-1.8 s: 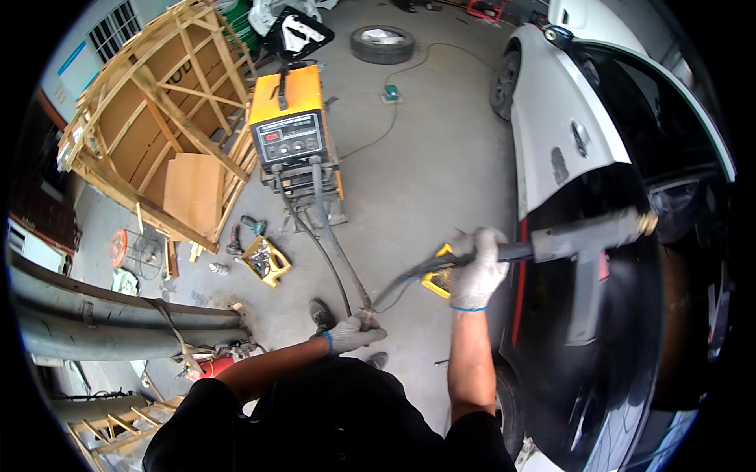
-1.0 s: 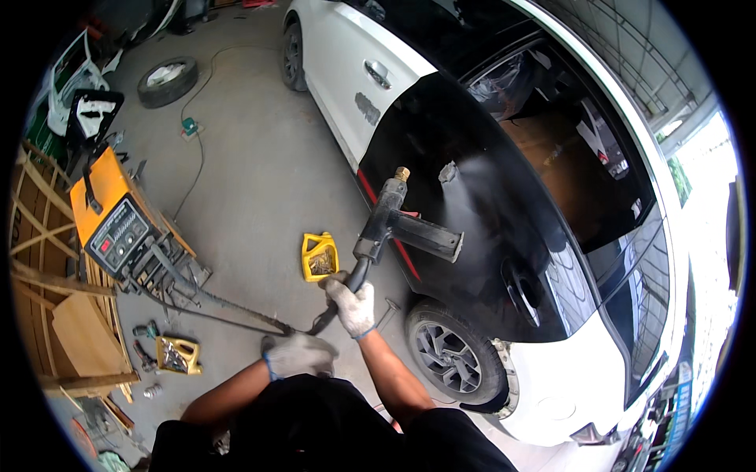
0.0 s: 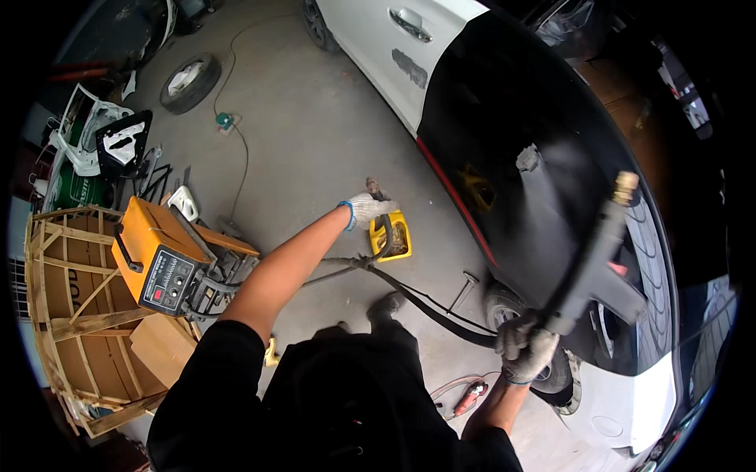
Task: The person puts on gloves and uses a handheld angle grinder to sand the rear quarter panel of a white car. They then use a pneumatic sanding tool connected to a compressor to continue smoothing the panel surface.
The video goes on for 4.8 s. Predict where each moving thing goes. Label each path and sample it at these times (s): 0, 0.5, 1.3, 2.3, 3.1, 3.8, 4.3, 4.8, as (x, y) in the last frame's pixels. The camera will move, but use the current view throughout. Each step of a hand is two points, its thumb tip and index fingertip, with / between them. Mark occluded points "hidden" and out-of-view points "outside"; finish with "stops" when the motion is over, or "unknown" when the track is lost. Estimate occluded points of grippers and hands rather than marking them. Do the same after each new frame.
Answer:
black spot-welding gun with brass tip: (593, 262) (649, 270) (529, 293) (518, 214) (516, 205) (511, 262) (472, 261) (424, 258)
copper ground clamp with black cable: (376, 195) (406, 201) (446, 203) (504, 163) (504, 165) stops
left hand: (389, 211)/(387, 211) (414, 209)/(412, 209) (453, 211)/(447, 211) (511, 176)/(504, 176) (509, 178)/(507, 180) (461, 165)/(453, 165) (275, 307)/(268, 312) (298, 304)/(294, 310)
right hand: (541, 330)/(524, 326) (575, 291)/(577, 266) (510, 292)/(533, 302) (509, 224)/(524, 220) (506, 212)/(519, 204) (504, 278)/(521, 272) (475, 268)/(481, 255) (432, 260)/(431, 252)

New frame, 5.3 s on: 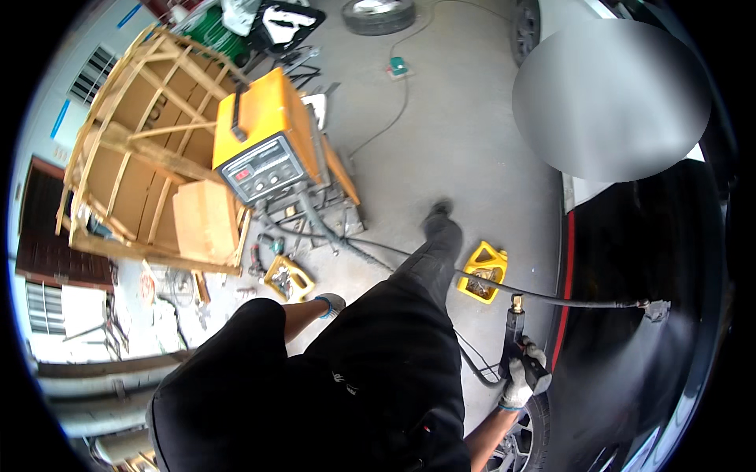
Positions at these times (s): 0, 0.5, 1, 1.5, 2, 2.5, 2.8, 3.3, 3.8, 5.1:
black spot-welding gun with brass tip: (519, 347) (475, 347) (394, 307) (409, 298) (408, 306) (410, 302) (409, 292) (411, 297) (413, 294) (434, 437)
steel slide-hammer dent puller: hidden hidden hidden hidden (297, 215) (293, 232) (298, 256) (307, 291) (321, 281) (419, 253)
left hand: (340, 312)/(335, 308) (290, 318)/(286, 317) (293, 269)/(291, 272) (314, 232)/(316, 237) (310, 210)/(309, 213) (287, 246)/(285, 248) (267, 276)/(268, 280) (296, 291)/(293, 293) (315, 282)/(314, 278) (460, 159)/(402, 218)
right hand: (515, 361)/(530, 351) (473, 365)/(488, 350) (392, 318)/(393, 307) (408, 305)/(411, 298) (408, 313)/(411, 304) (406, 306)/(410, 300) (407, 299)/(410, 294) (409, 303)/(412, 296) (409, 300)/(414, 293) (414, 452)/(438, 451)

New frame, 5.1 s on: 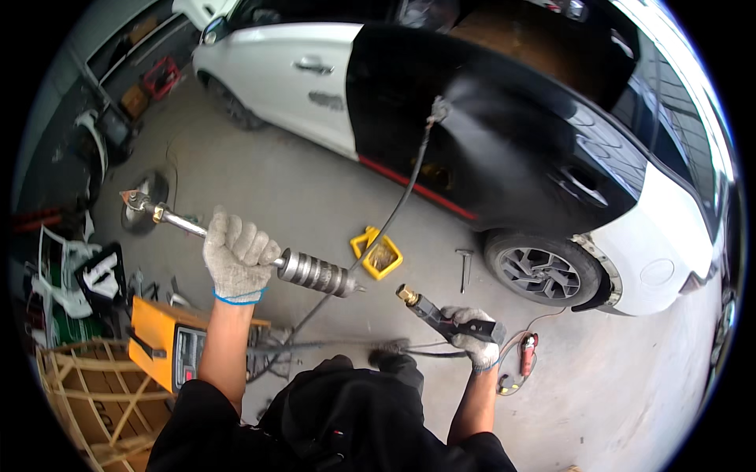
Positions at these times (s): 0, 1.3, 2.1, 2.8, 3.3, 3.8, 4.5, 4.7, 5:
black spot-welding gun with brass tip: (443, 321) (408, 280) (392, 272) (389, 262) (388, 265) stops
steel slide-hammer dent puller: (250, 250) (395, 133) (423, 182) (422, 176) (423, 173) (421, 169) (424, 175) stops
left hand: (219, 206)/(229, 247) (408, 96)/(386, 114) (449, 182)/(433, 187) (448, 178)/(434, 181) (449, 173)/(435, 179) (437, 146)/(435, 161) (442, 163)/(437, 175) stops
right hand: (454, 342)/(460, 321) (391, 294)/(410, 289) (375, 284)/(390, 270) (371, 275)/(386, 263) (372, 278)/(387, 267) stops

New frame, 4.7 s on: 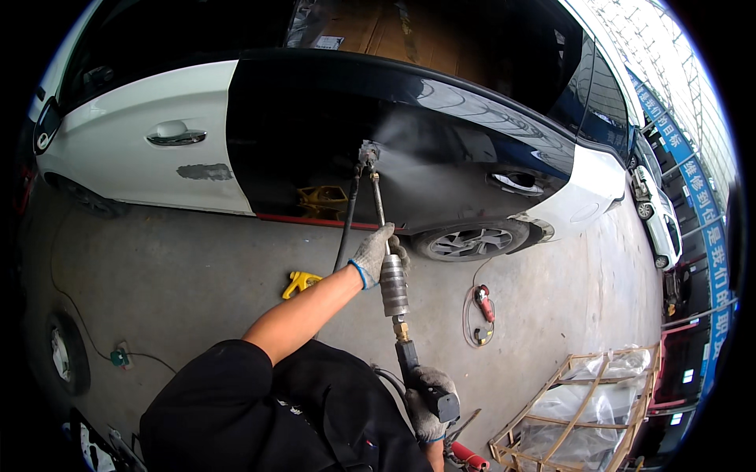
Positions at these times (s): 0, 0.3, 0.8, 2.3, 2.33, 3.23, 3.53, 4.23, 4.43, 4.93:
left hand: (391, 222)/(393, 241) (395, 224)/(396, 241) (384, 210)/(391, 229) (389, 211)/(392, 226) (383, 208)/(388, 226) (396, 233)/(398, 245) (395, 232)/(397, 245) (388, 211)/(392, 229) (388, 219)/(392, 236) (396, 239)/(399, 250)

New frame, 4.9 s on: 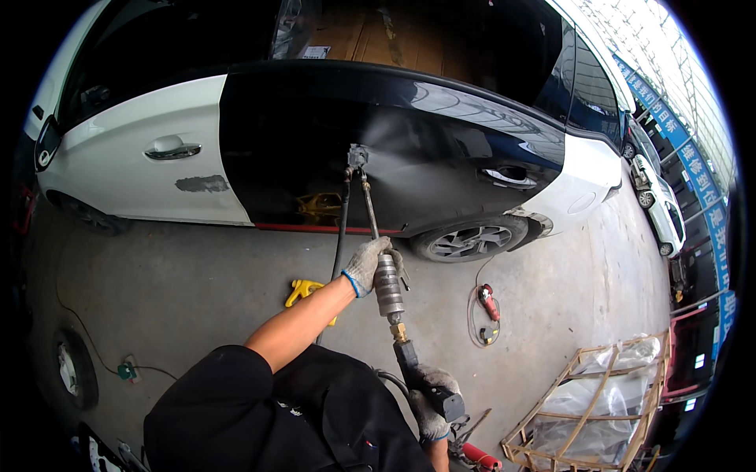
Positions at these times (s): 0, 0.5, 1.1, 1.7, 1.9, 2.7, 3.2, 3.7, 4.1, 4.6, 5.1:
left hand: (388, 238)/(391, 249) (386, 237)/(389, 245) (387, 231)/(390, 243) (375, 218)/(382, 233) (385, 233)/(389, 244) (384, 227)/(386, 237) (384, 217)/(386, 230) (401, 248)/(406, 253) (399, 246)/(403, 253) (396, 242)/(400, 254) (391, 236)/(395, 247)
right hand: (410, 392)/(424, 381) (408, 391)/(424, 379) (409, 391)/(423, 378) (412, 396)/(425, 384) (412, 395)/(426, 383) (409, 391)/(425, 379) (410, 390)/(425, 377) (423, 398)/(442, 387) (412, 392)/(430, 382) (410, 390)/(430, 377) (408, 388)/(424, 377)

